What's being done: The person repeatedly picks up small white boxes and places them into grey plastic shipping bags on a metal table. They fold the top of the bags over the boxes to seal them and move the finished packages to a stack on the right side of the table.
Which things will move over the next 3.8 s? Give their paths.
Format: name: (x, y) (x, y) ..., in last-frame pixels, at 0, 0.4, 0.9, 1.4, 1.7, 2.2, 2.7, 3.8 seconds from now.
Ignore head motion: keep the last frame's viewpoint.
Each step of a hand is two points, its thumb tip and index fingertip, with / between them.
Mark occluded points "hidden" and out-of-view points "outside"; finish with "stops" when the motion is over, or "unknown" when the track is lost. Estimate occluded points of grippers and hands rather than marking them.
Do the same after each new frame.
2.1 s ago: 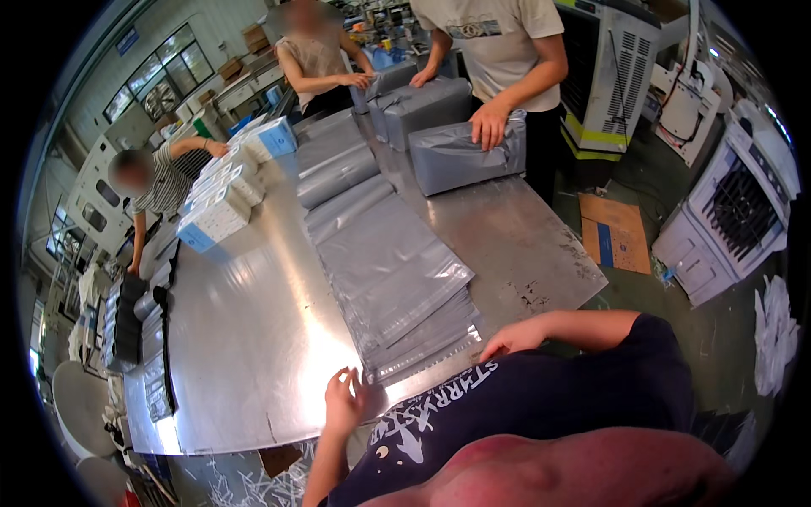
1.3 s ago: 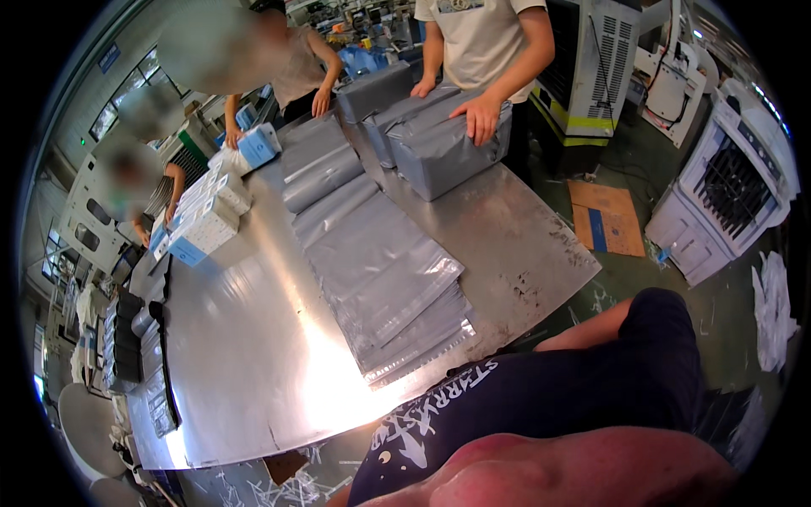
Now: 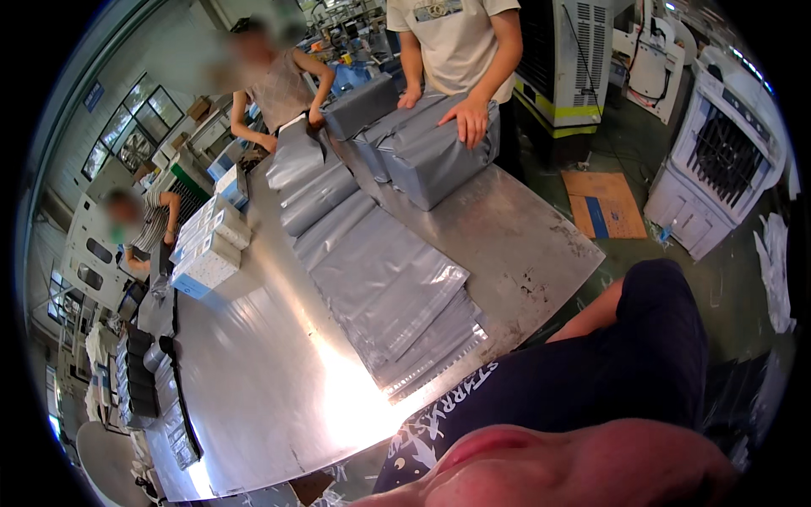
white and blue tissue box: (205, 267) (205, 267) (197, 284) (204, 326) (251, 385) (354, 371) (431, 357) (448, 358)
grey plastic shipping bag: (387, 279) (387, 279) (387, 279) (387, 279) (387, 279) (387, 279) (368, 262) (389, 294)
left hand: (412, 435)/(408, 427) (316, 396)/(309, 389) (286, 398)/(273, 383) (254, 397)/(240, 389) (247, 406)/(237, 398) (271, 366)/(273, 343) (338, 334)/(340, 321) (410, 379)/(406, 370)
right hand: (545, 376)/(541, 372) (374, 351)/(365, 344) (221, 262)/(207, 250) (220, 321)/(214, 302) (282, 393)/(273, 368) (429, 396)/(398, 350) (419, 285)/(419, 284) (491, 329)/(488, 328)

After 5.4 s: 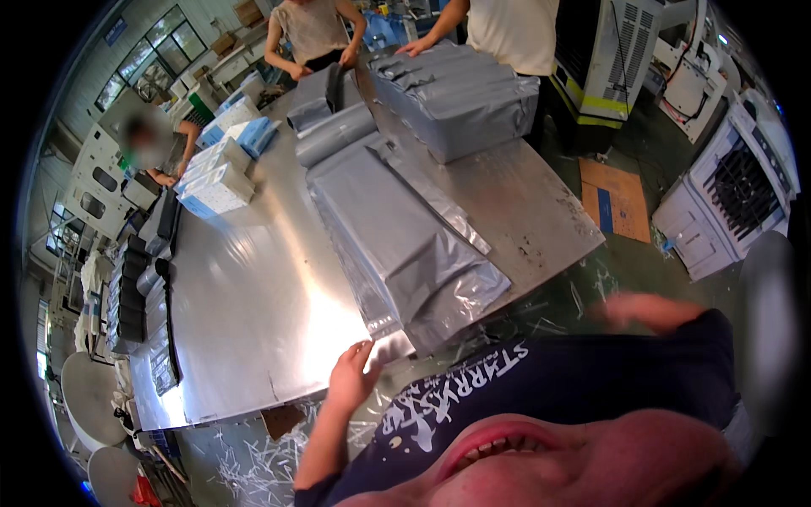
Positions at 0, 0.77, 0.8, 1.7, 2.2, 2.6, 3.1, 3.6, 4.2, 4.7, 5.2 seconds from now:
grey plastic shipping bag: (403, 247) (427, 272) (429, 275) (502, 136) (501, 143) (501, 143) hidden hidden hidden hidden hidden
white and blue tissue box: (218, 194) (218, 194) (218, 194) (218, 194) (218, 194) (209, 214) (277, 300) (389, 305) (448, 315) (455, 317) (444, 296)
left hand: (385, 364)/(386, 347) (415, 335)/(417, 338) (413, 335)/(409, 335) (462, 180)/(465, 144) (260, 217)/(243, 196) (231, 220)/(220, 208) (257, 312)/(251, 295) (308, 266)/(305, 250) (395, 263)/(386, 235) (367, 266)/(359, 257) (364, 257)/(369, 248)
right hand: (558, 289)/(543, 274) (496, 272)/(491, 263) (498, 262)/(493, 250) (496, 273)/(494, 274) (376, 234)/(370, 214) (360, 221)/(352, 208) (307, 276)/(320, 247) (414, 281)/(397, 248) (426, 234)/(424, 229) (438, 245)/(436, 240) (450, 224)/(441, 222)

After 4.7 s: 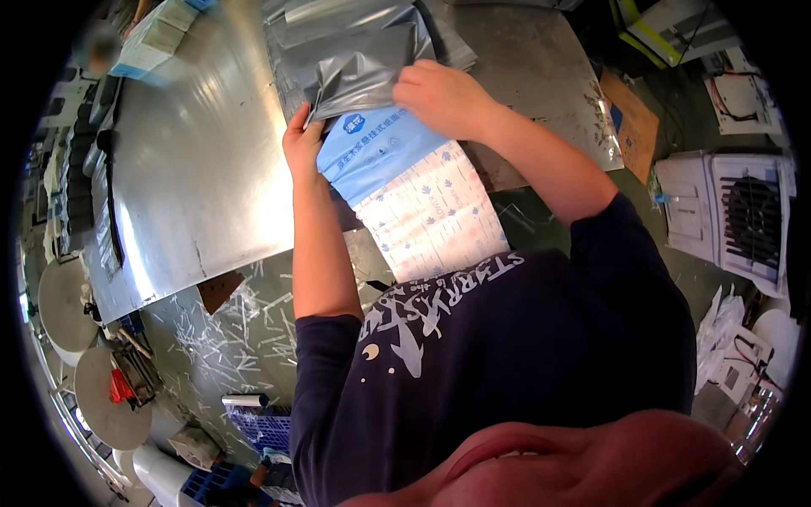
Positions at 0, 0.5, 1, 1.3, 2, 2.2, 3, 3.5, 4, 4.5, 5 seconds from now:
white and blue tissue box: (412, 190) (401, 163) (443, 227) hidden hidden hidden hidden hidden hidden hidden hidden
grey plastic shipping bag: (357, 57) (350, 35) (411, 118) (393, 107) (398, 118) (393, 117) (385, 101) (368, 86) (381, 97) outside (569, 11)
left hand: (306, 112)/(299, 100) (301, 101)/(312, 90) (373, 222)/(369, 207) (366, 196)/(357, 182) (345, 233)/(343, 225) (357, 229)/(345, 218) (363, 199)/(371, 210) (346, 188)/(363, 171) (340, 176)/(341, 163) (500, 57)/(549, 4) (355, 22)/outside
right hand: (406, 96)/(404, 89) (430, 72)/(419, 67) (503, 175)/(500, 172) (487, 199)/(490, 196) (547, 233)/(538, 224) (429, 226)/(415, 201) (402, 144)/(400, 151) (476, 147)/(457, 137) (471, 115)/(470, 111) (549, 123)/(552, 97) (447, 134)/(438, 120)

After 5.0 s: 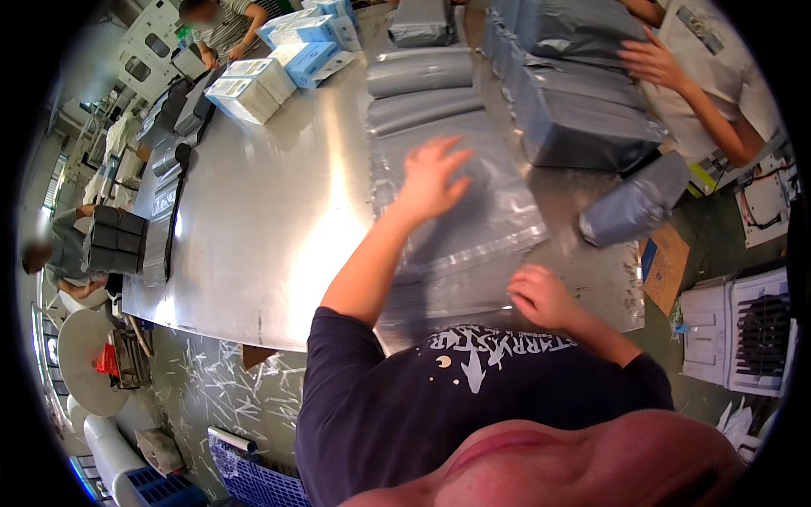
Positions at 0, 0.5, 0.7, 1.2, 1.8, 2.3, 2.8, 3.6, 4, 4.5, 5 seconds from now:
white and blue tissue box: (241, 99) (235, 99) (234, 107) (219, 163) (343, 281) (456, 290) (459, 302) (478, 280) (455, 282) stops
grey plastic shipping bag: (463, 196) (463, 196) (463, 196) (463, 196) (463, 196) (463, 196) (434, 171) (441, 159) (424, 168) (432, 169) (448, 168)
left hand: (464, 183)/(468, 152) (271, 107)/(259, 83) (248, 110)/(237, 89) (234, 176)/(220, 163) (305, 317)/(278, 278) (389, 223)/(383, 209) (432, 218)/(433, 187) (428, 217)/(420, 188) (402, 224)/(401, 194) (395, 217)/(399, 187) (392, 250)/(393, 249)
right hand: (516, 301)/(511, 287) (403, 224)/(410, 194) (390, 214)/(394, 190) (345, 273)/(338, 258) (375, 304)/(382, 246) (468, 234)/(483, 199) (489, 198)/(488, 197) (504, 205)/(498, 175) (483, 198)/(481, 191) (479, 196)/(468, 182) (498, 222)/(493, 219)

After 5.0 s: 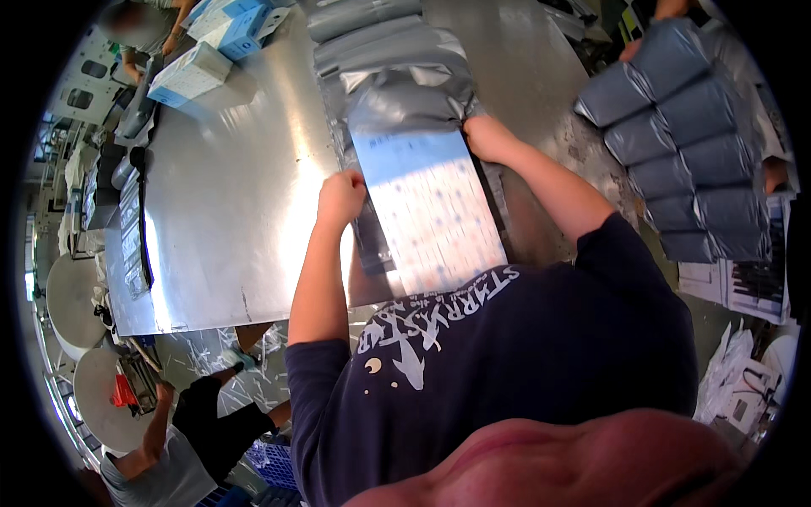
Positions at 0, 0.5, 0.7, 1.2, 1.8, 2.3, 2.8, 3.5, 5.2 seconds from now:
white and blue tissue box: (428, 205) (440, 192) (457, 200) (453, 201) (455, 212) hidden hidden hidden hidden
grey plastic shipping bag: (405, 91) (439, 68) (453, 71) (451, 83) (441, 92) (440, 129) (428, 138) (436, 134) (567, 83)
left hand: (359, 185)/(360, 184) (371, 118)/(373, 111) (380, 126)/(385, 127) (374, 121)/(371, 116) (378, 196)/(377, 188) (418, 249)/(415, 251) (408, 260)/(403, 271) (417, 263)/(412, 266) (517, 94)/(529, 60)
right hand: (468, 139)/(462, 136) (480, 116)/(480, 114) (487, 118)/(486, 111) (484, 130)/(482, 124) (487, 161)/(485, 159) (536, 257)/(538, 249) (483, 262)/(476, 246) (463, 208)/(465, 218) (482, 208)/(476, 198)

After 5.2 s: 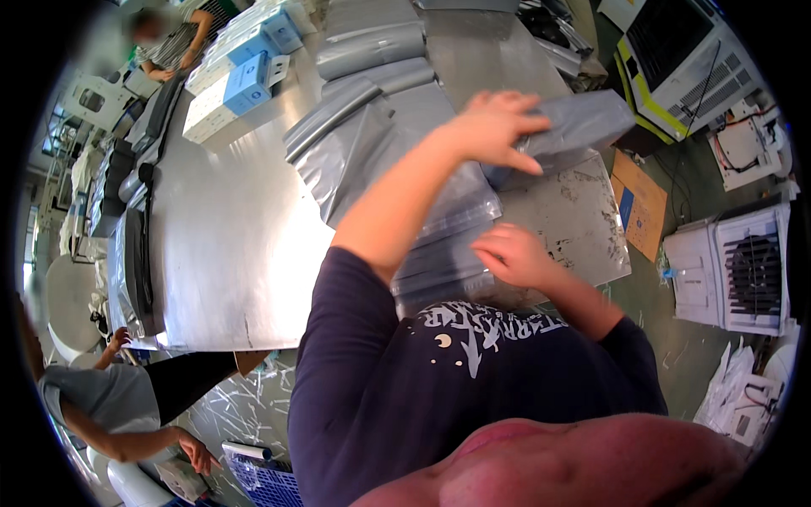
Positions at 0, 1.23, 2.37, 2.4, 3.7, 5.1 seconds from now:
white and blue tissue box: (228, 99) (222, 228) (418, 317) (419, 315) (417, 266) hidden
grey plastic shipping bag: (405, 171) (405, 171) (405, 171) (405, 171) (379, 146) (417, 225)
left hand: (516, 145)/(529, 110) (322, 257)/(311, 222) (325, 217)/(326, 207) (325, 215)/(330, 205) (352, 198)/(353, 181) (390, 315)/(391, 312)
right hand: (480, 255)/(475, 245) (431, 193)/(435, 167) (467, 289)/(462, 278) (465, 265)/(463, 256) (446, 184)/(439, 169) (495, 329)/(497, 326)

